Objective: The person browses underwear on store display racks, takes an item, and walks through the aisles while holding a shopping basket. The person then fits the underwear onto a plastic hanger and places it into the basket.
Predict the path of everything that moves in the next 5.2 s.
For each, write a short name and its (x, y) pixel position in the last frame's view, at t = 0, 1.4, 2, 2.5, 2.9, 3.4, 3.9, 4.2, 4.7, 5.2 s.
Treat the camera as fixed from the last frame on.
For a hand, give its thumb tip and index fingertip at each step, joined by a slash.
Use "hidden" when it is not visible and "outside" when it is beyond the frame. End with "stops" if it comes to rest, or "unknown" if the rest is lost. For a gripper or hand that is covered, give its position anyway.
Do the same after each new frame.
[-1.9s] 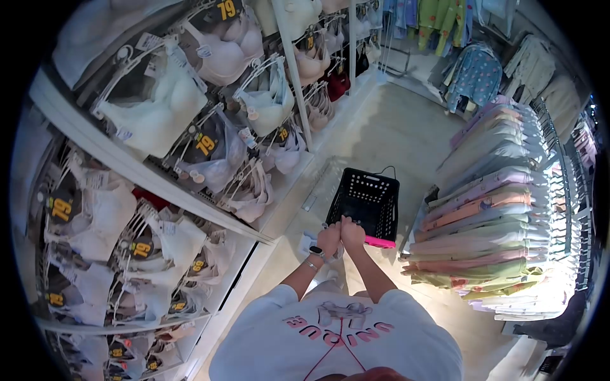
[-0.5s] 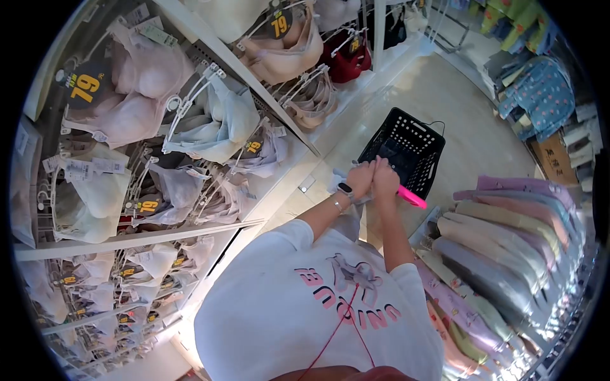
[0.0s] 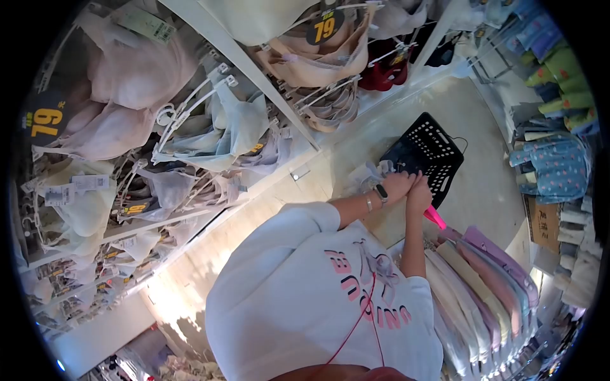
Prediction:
black shopping basket with pink handle: (425, 162) (439, 144) stops
pale blue bra: (368, 175) (401, 160) (416, 161) (422, 166) (431, 168) (406, 185) (371, 222) (362, 229) (415, 213) (429, 173)
left hand: (409, 183)/(408, 179) (395, 159)/(395, 157) (407, 157)/(406, 153) (415, 162)/(413, 159) (420, 166)/(417, 163) (413, 175)/(414, 170) (369, 233)/(359, 223) (329, 258)/(321, 248) (321, 282)/(320, 267) (355, 179)/(359, 159)
right hand: (417, 172)/(419, 184) (406, 11)/(414, 15) (422, 21)/(426, 20) (426, 20)/(440, 26) (404, 66)/(409, 64) (402, 177)/(393, 170) (394, 229)/(386, 224) (402, 194)/(396, 191) (460, 112)/(457, 102) (499, 114)/(493, 100)

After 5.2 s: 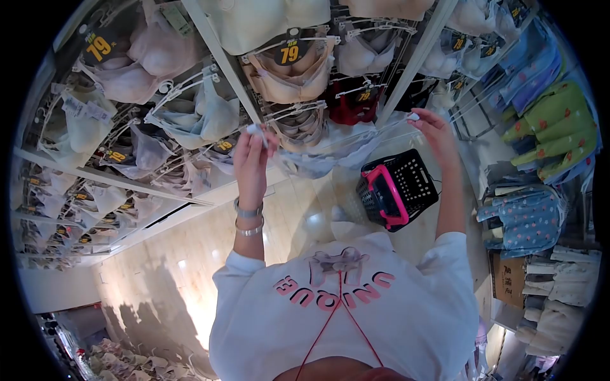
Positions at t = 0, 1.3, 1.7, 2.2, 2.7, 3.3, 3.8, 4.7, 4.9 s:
pale blue bra: (329, 155) (380, 89) (365, 130) (325, 211) (304, 228) (290, 232) (289, 239) (288, 250) (290, 239)
white plastic hanger: hidden (394, 32) (360, 98) (314, 179) (297, 208) (282, 210) (283, 213) (288, 211) (279, 196)
left hand: (256, 137)/(265, 127) (345, 80)/(352, 84) (335, 107)/(342, 113) (291, 174)/(298, 179) (278, 206)/(282, 202) (267, 216)/(275, 217) (264, 221)/(267, 226) (305, 218)/(298, 211) (293, 200)/(288, 196)
right hand: (418, 122)/(414, 111) (409, 47)/(407, 44) (392, 110)/(389, 105) (344, 187)/(341, 183) (326, 214)/(321, 210) (312, 211)/(307, 209) (314, 212)/(308, 211) (301, 209)/(298, 203) (286, 199)/(280, 187)

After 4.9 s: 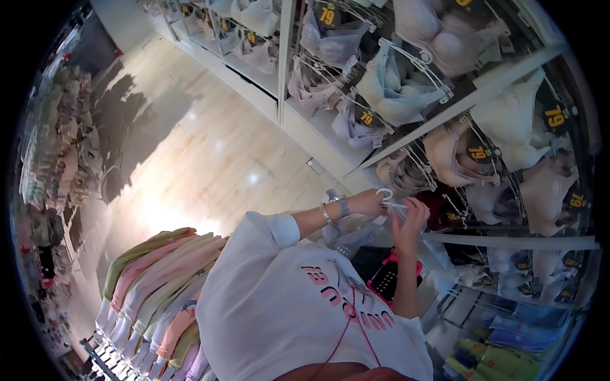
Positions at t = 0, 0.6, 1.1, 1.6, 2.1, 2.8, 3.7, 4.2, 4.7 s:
black shopping basket with pink handle: (383, 272) (383, 272) (383, 272) (383, 272) (383, 272) (383, 272) (383, 272) (383, 272) (391, 285)
pale blue bra: (355, 230) (363, 200) (387, 186) (390, 198) (386, 220) (372, 251) (366, 254) (373, 255) (375, 225)
white plastic hanger: (389, 203) (401, 154) (407, 143) (417, 174) (408, 202) (395, 229) (383, 233) (386, 239) (376, 211)
left hand: (388, 215)/(385, 208) (401, 166)/(391, 161) (413, 152)/(404, 166) (409, 180)/(430, 163) (398, 209)/(414, 199) (386, 235)/(394, 227) (378, 240)/(384, 235) (382, 243)/(382, 241) (380, 221)/(372, 214)
right hand: (396, 212)/(406, 203) (400, 183)/(395, 181) (438, 161)/(435, 159) (433, 177)/(430, 178) (415, 206)/(412, 204) (394, 234)/(388, 230) (392, 240)/(396, 239) (397, 247)/(405, 244) (409, 273)/(410, 278)

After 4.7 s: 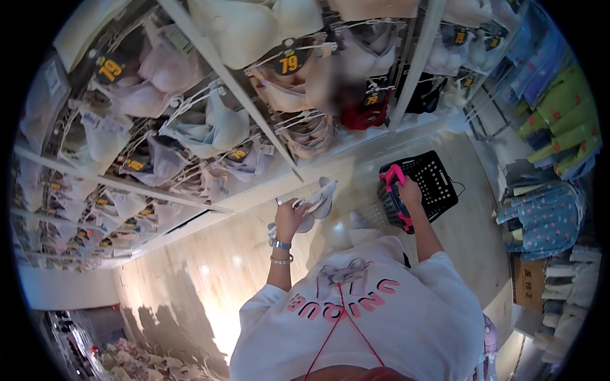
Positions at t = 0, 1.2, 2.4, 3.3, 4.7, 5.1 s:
black shopping basket with pink handle: (419, 189) (391, 203) (391, 203) (375, 202) (316, 216) (308, 222)
pale blue bra: (313, 210) (343, 158) (328, 181) (399, 230) (362, 235) (358, 227)
white plastic hanger: (299, 204) (284, 128) (299, 165) (403, 214) (348, 231) (351, 227)
left hand: (309, 205)/(302, 208) (286, 128)/(296, 130) (292, 174)/(296, 175) (391, 235)/(377, 236) (367, 237)/(363, 244) (358, 224)/(357, 232)
right hand: (397, 183)/(404, 182) (350, 183)/(337, 167) (375, 163)/(384, 145) (416, 234)/(416, 233) (378, 222)/(374, 222) (378, 211)/(375, 212)

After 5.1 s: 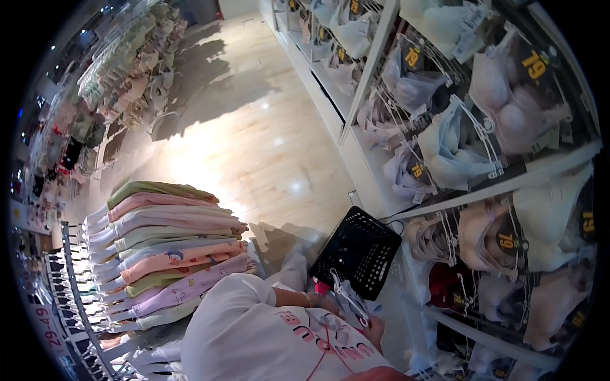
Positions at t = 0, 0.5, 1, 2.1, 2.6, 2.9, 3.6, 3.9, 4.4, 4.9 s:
black shopping basket with pink handle: (356, 255) (339, 242) (309, 211) (262, 92) (247, 66) (234, 57) (229, 33) (228, 25) (219, 20) (214, 17)
pale blue bra: (351, 303) (362, 287) (338, 243) (274, 109) (259, 79) (247, 67) (235, 44) (235, 34) (226, 28) (222, 23)
white plastic hanger: (350, 296) (362, 282) (356, 238) (278, 101) (262, 74) (251, 61) (239, 39) (236, 31) (229, 24) (227, 18)
left hand: (355, 304)/(345, 301) (354, 285)/(344, 283) (352, 272)/(343, 275) (288, 115)/(280, 119) (267, 80)/(261, 83) (252, 67)/(248, 70) (241, 40)/(238, 42) (238, 32)/(235, 35) (231, 24)/(227, 27) (227, 20)/(224, 22)
right hand: (366, 321)/(365, 318) (384, 304)/(383, 302) (373, 251)/(373, 247) (291, 101)/(295, 102) (272, 72)/(276, 74) (261, 60)/(265, 62) (249, 36)/(251, 38) (244, 29)/(246, 31) (236, 22)/(239, 23) (233, 16)/(235, 17)

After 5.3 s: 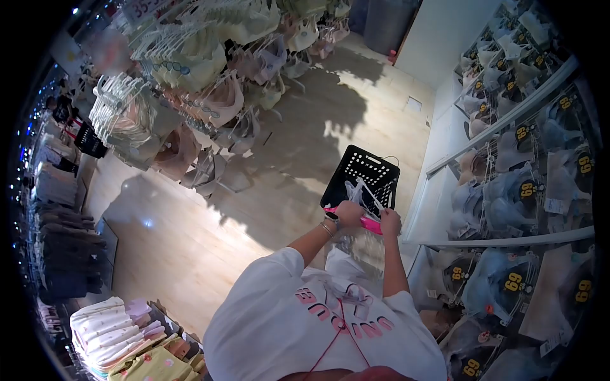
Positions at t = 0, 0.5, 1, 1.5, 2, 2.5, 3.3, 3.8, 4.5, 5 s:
black shopping basket with pink handle: (361, 185) (391, 145) (395, 105) (396, 77) (405, 66) (406, 60) (401, 61) (394, 67) stops
pale blue bra: (358, 197) (385, 160) (391, 121) (396, 95) (402, 76) (403, 68) (399, 67) (399, 61) (400, 19) (393, 24)
white plastic hanger: (372, 195) (388, 156) (395, 117) (400, 94) (402, 73) (401, 63) (401, 63) (400, 44) (410, 1) (410, 4)
left hand: (364, 226)/(357, 219) (384, 178)/(376, 172) (394, 132)/(388, 129) (406, 99)/(397, 97) (428, 12)/(427, 10) (491, 9)/(491, 4) (491, 10)/(493, 6) (473, 2)/outside (373, 7)/(366, 7) (395, 26)/(391, 25)
right hand: (382, 211)/(384, 213) (397, 167)/(398, 171) (404, 127)/(405, 131) (408, 101)/(409, 104) (411, 80)/(411, 84) (411, 69)/(411, 73) (410, 69)/(410, 72) (409, 50)/(410, 53) (422, 8)/(419, 10) (419, 12)/(416, 14)

